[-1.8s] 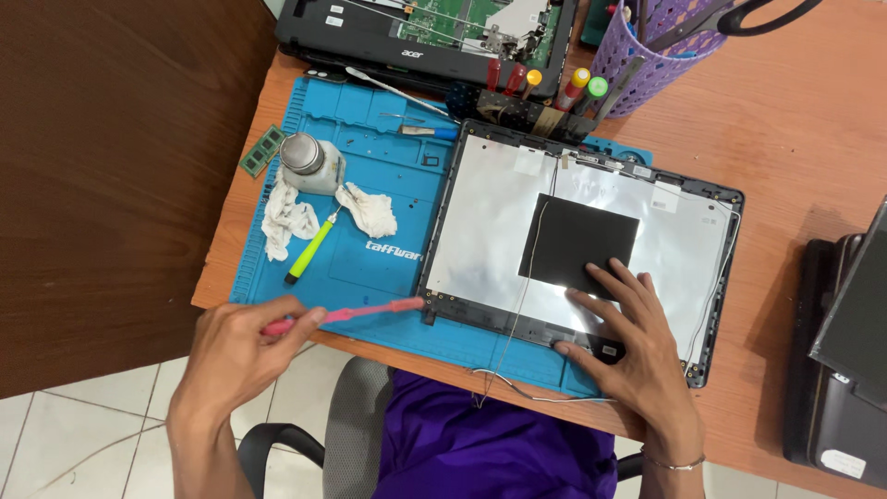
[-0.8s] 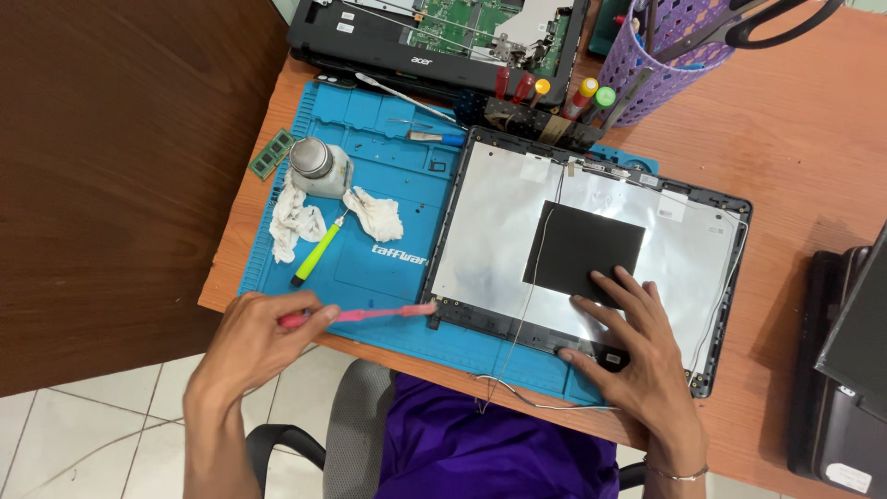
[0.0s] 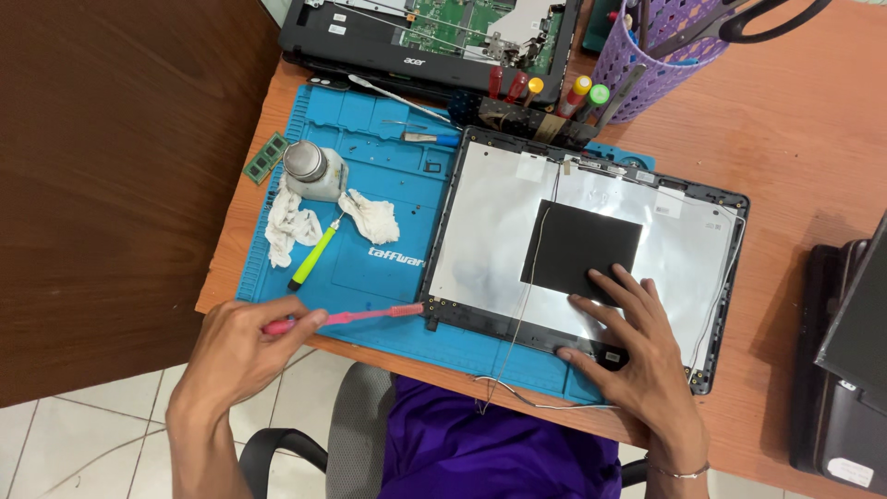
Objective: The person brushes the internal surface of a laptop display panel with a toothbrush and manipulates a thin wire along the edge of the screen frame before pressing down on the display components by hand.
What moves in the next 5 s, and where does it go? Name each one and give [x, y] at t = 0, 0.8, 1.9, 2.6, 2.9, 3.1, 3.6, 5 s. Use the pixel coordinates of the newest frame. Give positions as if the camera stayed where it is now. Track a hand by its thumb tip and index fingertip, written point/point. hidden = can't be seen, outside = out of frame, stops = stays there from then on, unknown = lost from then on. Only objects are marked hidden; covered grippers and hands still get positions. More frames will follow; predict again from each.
pink toothbrush: [342, 317] [336, 326] [347, 314] [353, 317] [355, 320] [370, 313] [414, 322] [425, 323]
left hand: [321, 319]/[305, 329] [318, 331]/[299, 336] [322, 315]/[308, 325] [330, 314]/[313, 325] [333, 315]/[314, 329] [346, 308]/[329, 321] [394, 316]/[376, 327] [400, 315]/[382, 326]

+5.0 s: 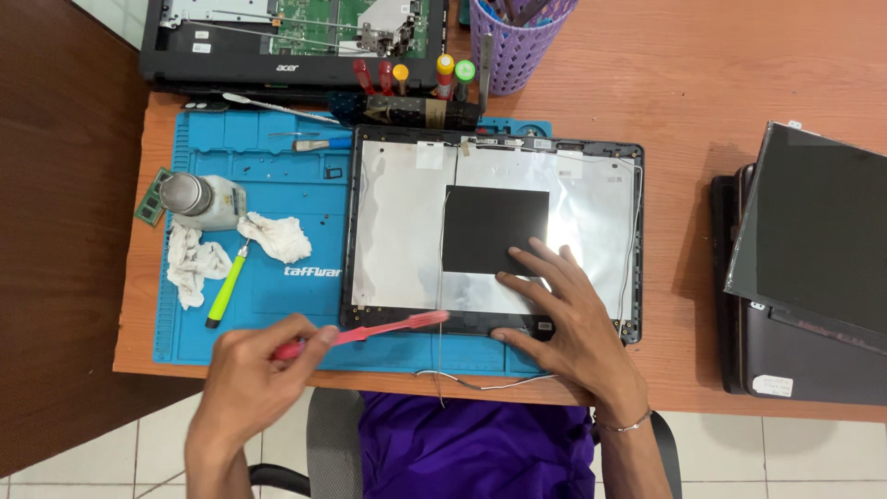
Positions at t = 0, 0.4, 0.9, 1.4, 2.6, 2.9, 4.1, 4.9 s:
pink toothbrush: [358, 334] [386, 345] [371, 337] [403, 340] [445, 338] [448, 330] [454, 334] [467, 335]
left hand: [328, 332]/[313, 347] [363, 350]/[344, 356] [348, 334]/[332, 343] [380, 341]/[363, 347] [423, 335]/[402, 344] [429, 327]/[405, 340] [433, 331]/[404, 349] [448, 335]/[419, 344]
right hand: [492, 340]/[499, 284] [493, 343]/[500, 282] [544, 344]/[553, 293] [548, 345]/[558, 299] [560, 346]/[571, 299] [565, 348]/[574, 298] [574, 343]/[581, 299] [575, 344]/[584, 300]

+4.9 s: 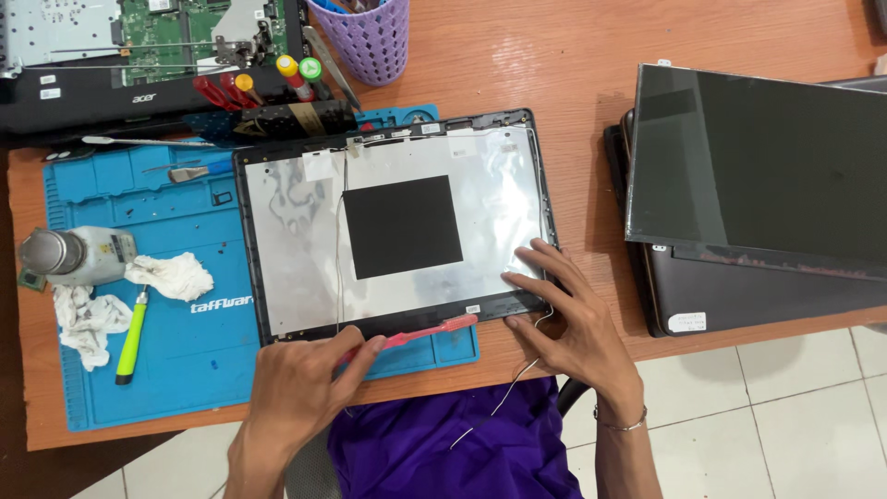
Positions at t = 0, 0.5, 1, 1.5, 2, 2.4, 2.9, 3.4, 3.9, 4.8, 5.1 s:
pink toothbrush: [398, 340] [398, 344] [407, 329] [411, 324] [304, 348] [311, 355] [342, 349] [368, 343] [370, 361] [408, 327] [425, 336]
left hand: [376, 344]/[350, 360] [369, 347]/[351, 356] [384, 334]/[363, 345] [387, 330]/[368, 335] [280, 348]/[263, 365] [288, 354]/[271, 374] [316, 351]/[297, 366] [343, 346]/[318, 362] [341, 361]/[324, 378] [383, 332]/[360, 347] [399, 339]/[374, 354]
right hand: [505, 326]/[505, 281] [506, 324]/[504, 279] [506, 327]/[503, 281] [505, 326]/[504, 280] [508, 322]/[506, 276] [509, 321]/[508, 278] [510, 323]/[510, 278] [510, 324]/[510, 280] [510, 323]/[511, 280] [524, 326]/[546, 268] [525, 328]/[543, 290]

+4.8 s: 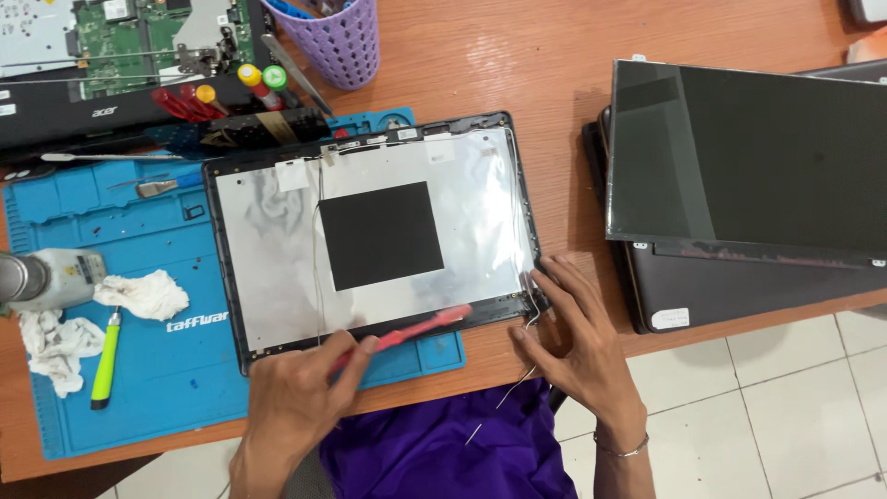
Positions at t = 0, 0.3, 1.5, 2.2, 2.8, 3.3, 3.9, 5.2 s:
pink toothbrush: [394, 338] [411, 346] [454, 339] [464, 337] [471, 333] [459, 342] [456, 344] [464, 293]
white antenna wires: [532, 301] [529, 305] [560, 287] [561, 291] [562, 293] stops
left hand: [367, 346]/[345, 362] [385, 352]/[359, 368] [434, 342]/[408, 354] [447, 336]/[418, 354] [452, 334]/[427, 351] [437, 341]/[412, 357] [432, 343]/[410, 355] [446, 299]/[424, 310]
right hand: [512, 333]/[532, 273] [512, 334]/[529, 295] [557, 314]/[553, 294] [552, 317]/[548, 293] [554, 319]/[549, 295] [557, 319]/[548, 297] [549, 317]/[552, 297] [546, 321]/[551, 308]

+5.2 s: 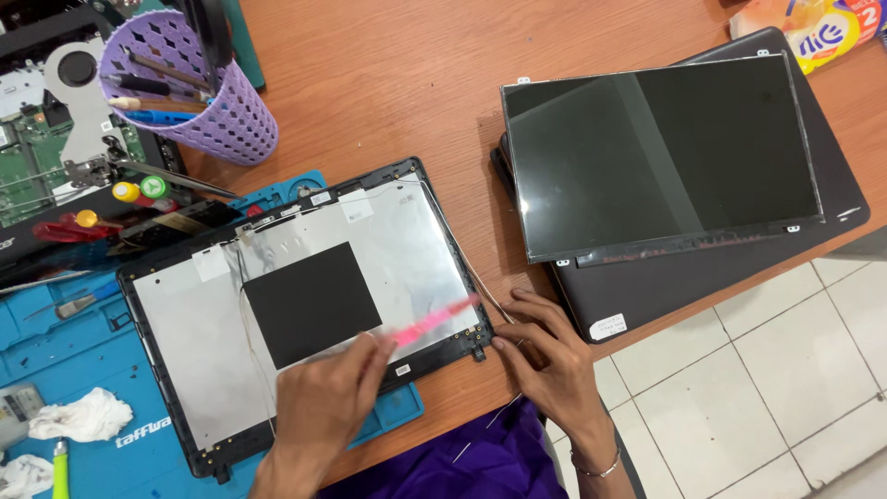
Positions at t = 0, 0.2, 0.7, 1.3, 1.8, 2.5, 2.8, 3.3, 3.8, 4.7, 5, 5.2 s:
pink toothbrush: [407, 335] [401, 308] [399, 287] [389, 257] [385, 244] [374, 255] [383, 271] [396, 323] [359, 350] [348, 395] [347, 412] [353, 420]
white antenna wires: [507, 319] [509, 318] [505, 286] [501, 245] [493, 225] [490, 225] [483, 229] [476, 260] [468, 257] [455, 263] [443, 259] [419, 260]
left hand: [390, 347]/[372, 361] [384, 321]/[353, 338] [381, 298]/[351, 305] [373, 266]/[346, 277] [369, 255]/[342, 266] [363, 268]/[334, 283] [369, 286]/[338, 303] [381, 342]/[357, 350] [342, 373]/[330, 367] [331, 418]/[317, 440] [326, 437]/[315, 455] [332, 441]/[318, 469]
right hand: [495, 344]/[497, 332] [498, 345]/[495, 330] [489, 310]/[491, 276] [480, 297]/[486, 247] [475, 282]/[484, 231] [477, 281]/[485, 233] [480, 278]/[482, 233] [495, 271]/[478, 238] [477, 282]/[470, 249] [474, 284]/[469, 252] [468, 288]/[463, 253] [457, 292]/[449, 259]

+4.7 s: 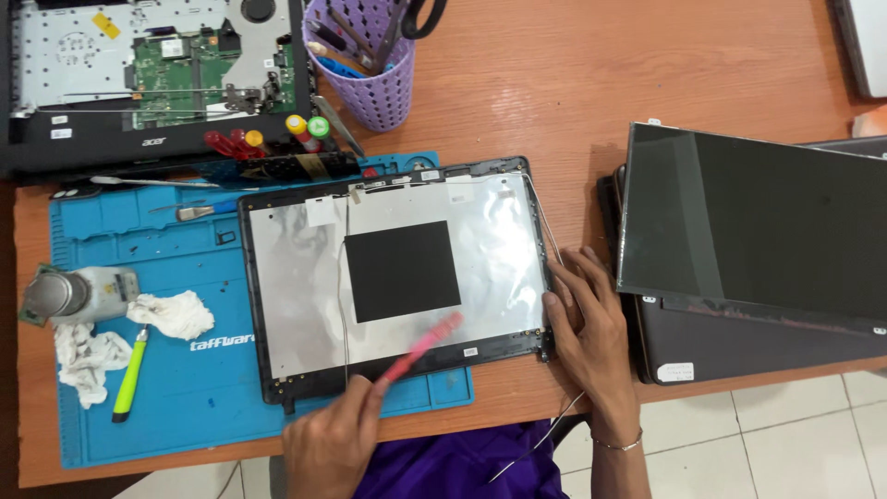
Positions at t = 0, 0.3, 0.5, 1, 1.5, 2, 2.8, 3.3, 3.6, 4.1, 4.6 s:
pink toothbrush: [399, 369] [396, 384] [399, 393] [298, 357] [220, 354] [231, 345] stops
thin gray webcam cable: [344, 322] [344, 322] [344, 322] [344, 322] [344, 322] [344, 322] [336, 325] [327, 327] [326, 321] stops
white antenna wires: [564, 270] [555, 263] [535, 258] stops
left hand: [380, 385]/[363, 402] [372, 401]/[358, 414] [376, 406]/[356, 429] [267, 400]/[275, 400] [224, 387]/[216, 391] [297, 303]/[284, 284] [343, 235]/[337, 235] [348, 220]/[343, 220] [343, 216]/[341, 215] [343, 211]/[339, 212] [343, 214]/[344, 198]
right hand: [548, 297]/[550, 266] [541, 299]/[545, 265] [529, 301]/[531, 267] [530, 298]/[531, 264] [538, 271]/[555, 235] [450, 263]/[444, 213] [390, 201]/[391, 180] [391, 203]/[391, 182] [396, 209]/[390, 187] [398, 218]/[372, 200] [402, 217]/[368, 201]

